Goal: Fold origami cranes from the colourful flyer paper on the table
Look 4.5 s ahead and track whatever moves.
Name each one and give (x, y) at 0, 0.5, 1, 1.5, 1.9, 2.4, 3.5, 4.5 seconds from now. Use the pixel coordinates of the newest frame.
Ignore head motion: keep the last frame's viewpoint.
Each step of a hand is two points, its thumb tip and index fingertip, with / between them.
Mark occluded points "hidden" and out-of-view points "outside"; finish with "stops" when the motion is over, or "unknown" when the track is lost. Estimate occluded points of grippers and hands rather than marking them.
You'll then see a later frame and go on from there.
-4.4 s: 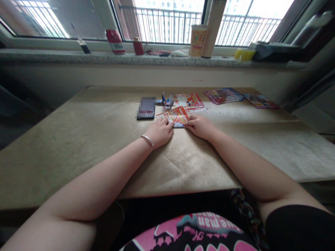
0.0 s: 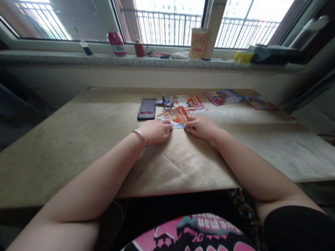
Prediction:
colourful folded flyer paper: (177, 119) (176, 119) (176, 119) (178, 119) (184, 120) (180, 128) (180, 123) (186, 127)
left hand: (171, 133)/(172, 131) (163, 131)/(162, 133) (162, 131)/(160, 134) (169, 130)/(162, 132) (174, 134)/(173, 127) (175, 131)/(174, 123) (176, 134)/(177, 126) (175, 136)/(181, 130)
right hand: (188, 129)/(185, 130) (189, 129)/(185, 130) (198, 129)/(194, 130) (202, 125)/(198, 127) (197, 122)/(192, 120) (185, 134)/(180, 131) (187, 129)/(186, 131) (189, 126)/(191, 127)

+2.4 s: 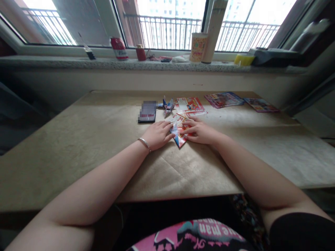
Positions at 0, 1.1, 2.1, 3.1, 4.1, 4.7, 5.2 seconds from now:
left hand: (175, 135)/(174, 126) (176, 138)/(178, 129) (176, 139)/(182, 133) (181, 145)/(185, 132) (180, 141)/(181, 134) stops
right hand: (186, 137)/(181, 135) (187, 132)/(186, 134) (190, 129)/(192, 130) (185, 131)/(188, 130) (188, 128)/(190, 129) (183, 129)/(186, 130) (183, 129)/(187, 130)

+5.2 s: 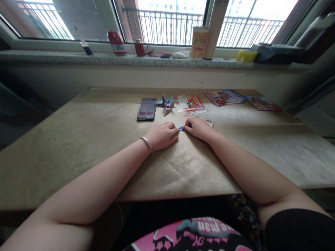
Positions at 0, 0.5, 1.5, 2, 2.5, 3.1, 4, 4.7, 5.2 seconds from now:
colourful folded flyer paper: (183, 128) (183, 129) (183, 128) (187, 127) (183, 121) (185, 120) (188, 121) (190, 121) (183, 122)
left hand: (178, 138)/(179, 133) (178, 138)/(178, 133) (173, 132)/(172, 134) (175, 136)/(178, 132) (178, 139)/(181, 132) (178, 138)/(182, 132) (178, 139)/(182, 132) (177, 138)/(180, 133) (176, 133)/(178, 129)
right hand: (183, 127)/(186, 128) (183, 127)/(187, 128) (183, 128)/(186, 128) (184, 131)/(184, 128) (187, 128)/(183, 128) (188, 128)/(183, 131) (199, 123)/(194, 126) (210, 119)/(205, 121) (189, 126)/(186, 126)

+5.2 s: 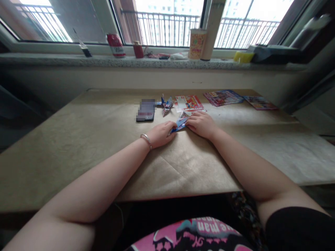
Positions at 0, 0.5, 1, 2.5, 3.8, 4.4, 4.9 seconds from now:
colourful folded flyer paper: (182, 123) (177, 124) (181, 124) (182, 125) (178, 128) (180, 129) (179, 132)
left hand: (175, 133)/(177, 129) (176, 132)/(173, 132) (172, 130)/(170, 131) (172, 134)/(170, 134) (171, 132)/(175, 125) (173, 133)/(175, 126) (172, 134)/(173, 119)
right hand: (187, 126)/(185, 126) (179, 131)/(177, 131) (189, 126)/(188, 127) (193, 125)/(191, 125) (188, 127)/(184, 123) (189, 121)/(191, 130) (187, 136)/(183, 124)

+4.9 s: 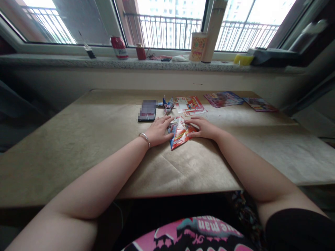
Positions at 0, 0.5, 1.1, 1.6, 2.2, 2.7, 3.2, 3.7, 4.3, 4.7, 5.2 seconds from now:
colourful folded flyer paper: (180, 132) (180, 133) (179, 133) (180, 130) (180, 131) (180, 130) (179, 131) (181, 124) stops
left hand: (173, 134)/(174, 120) (173, 132)/(172, 116) (173, 130)/(172, 115) (168, 125)/(171, 119) (171, 135)/(173, 134) (162, 132)/(165, 131) (162, 132)/(166, 131) (166, 128)/(164, 131) (167, 127)/(167, 124) (165, 126)/(167, 125) (167, 128)/(171, 125)
right hand: (188, 136)/(184, 124) (189, 135)/(183, 127) (187, 133)/(181, 127) (189, 131)/(184, 125) (189, 131)/(187, 130) (195, 137)/(191, 133) (198, 131)/(193, 132) (199, 129)/(199, 132) (193, 128)/(198, 130) (195, 129)/(198, 130) (194, 133)/(195, 133)

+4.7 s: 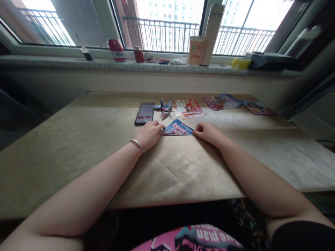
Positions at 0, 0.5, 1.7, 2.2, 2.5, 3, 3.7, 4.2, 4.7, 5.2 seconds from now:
left hand: (163, 130)/(164, 129) (165, 132)/(169, 129) (171, 137)/(171, 139) (167, 134)/(165, 136) (167, 134)/(164, 136) (166, 132)/(164, 135) (169, 135)/(169, 136) (170, 134)/(172, 134) (171, 136)/(172, 134) (175, 141)/(177, 132)
right hand: (193, 132)/(197, 133) (192, 136)/(193, 137) (189, 138)/(190, 139) (189, 136)/(190, 137) (189, 135)/(186, 135) (186, 136)/(184, 137) (187, 136)/(186, 137) (188, 134)/(186, 136) stops

